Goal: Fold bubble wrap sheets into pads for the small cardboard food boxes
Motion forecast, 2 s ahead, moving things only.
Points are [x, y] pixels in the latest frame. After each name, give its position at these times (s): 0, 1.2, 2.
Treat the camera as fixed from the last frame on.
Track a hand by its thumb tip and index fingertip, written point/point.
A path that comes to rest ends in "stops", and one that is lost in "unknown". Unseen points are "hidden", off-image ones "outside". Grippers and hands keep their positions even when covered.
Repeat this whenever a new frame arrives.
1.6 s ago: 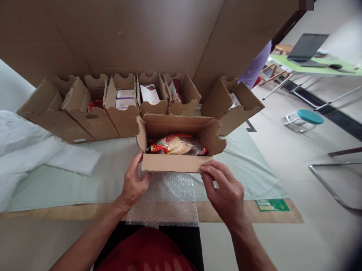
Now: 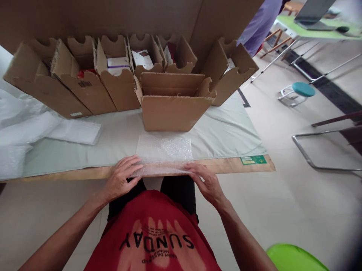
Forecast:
clear bubble wrap sheet: [164, 154] [164, 155] [152, 155]
left hand: [138, 173]/[143, 169] [139, 158]/[138, 149] [130, 145]/[133, 133]
right hand: [191, 172]/[185, 173] [187, 158]/[189, 150] [165, 169]/[174, 152]

